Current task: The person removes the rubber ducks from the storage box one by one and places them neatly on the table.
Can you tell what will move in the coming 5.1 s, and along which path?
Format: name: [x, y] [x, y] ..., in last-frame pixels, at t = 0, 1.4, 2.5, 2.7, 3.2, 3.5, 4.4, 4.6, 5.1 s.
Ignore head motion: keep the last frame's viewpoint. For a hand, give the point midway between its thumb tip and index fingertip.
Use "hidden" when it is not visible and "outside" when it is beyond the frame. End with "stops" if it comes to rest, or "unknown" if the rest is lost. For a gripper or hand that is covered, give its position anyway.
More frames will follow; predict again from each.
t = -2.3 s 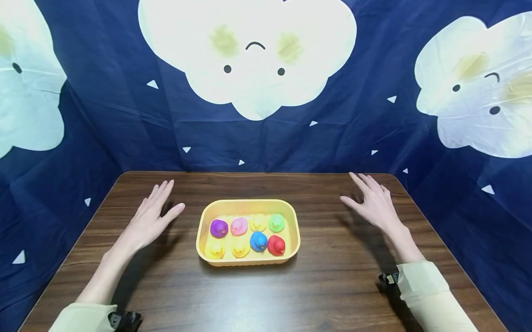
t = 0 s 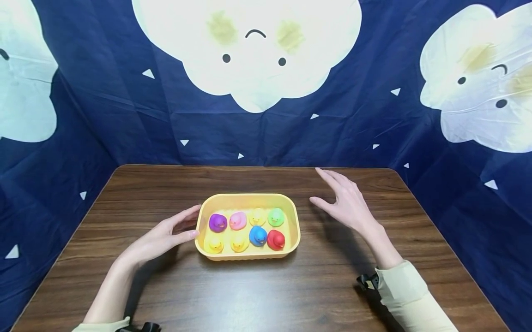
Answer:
right hand: [307, 184] [290, 188] [264, 205] [262, 207] [261, 215] stops

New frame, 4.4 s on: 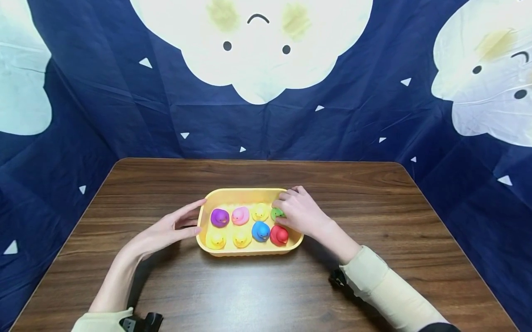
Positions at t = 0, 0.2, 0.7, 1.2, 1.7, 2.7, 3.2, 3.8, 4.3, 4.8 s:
green rubber duck: [278, 213] [279, 213] [280, 212] [285, 204] [296, 198] [312, 196] [315, 196] [317, 199] [316, 202] [316, 205]
right hand: [268, 214] [267, 214] [268, 212] [275, 207] [286, 198] [306, 195] [311, 196] [312, 199] [312, 202] [311, 205]

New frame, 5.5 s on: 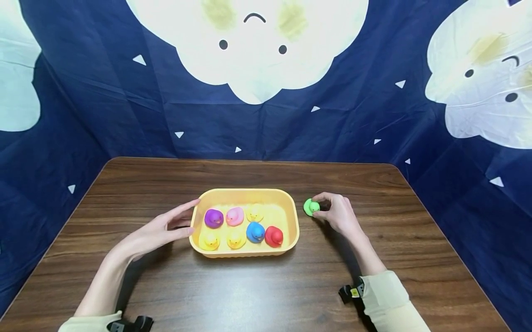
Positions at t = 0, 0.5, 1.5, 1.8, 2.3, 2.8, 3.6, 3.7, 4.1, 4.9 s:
right hand: [306, 208] [306, 203] [285, 203] [280, 211] [272, 221] [267, 227] [268, 237] stops

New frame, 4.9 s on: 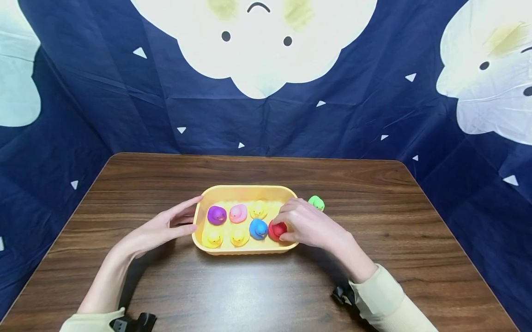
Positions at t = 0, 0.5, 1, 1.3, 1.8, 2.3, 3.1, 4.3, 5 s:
red rubber duck: [277, 231] [277, 226] [278, 218] [281, 216] [287, 213] [300, 204] [316, 199] [333, 196] [335, 196]
right hand: [272, 236] [269, 229] [273, 223] [275, 220] [280, 216] [294, 207] [312, 200] [330, 196] [331, 195]

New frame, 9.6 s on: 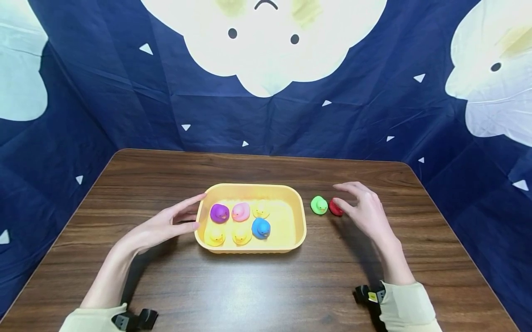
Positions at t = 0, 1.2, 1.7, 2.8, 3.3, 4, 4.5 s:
right hand: [328, 193] [305, 192] [296, 193] [273, 204] [263, 208] [254, 213] [251, 223]

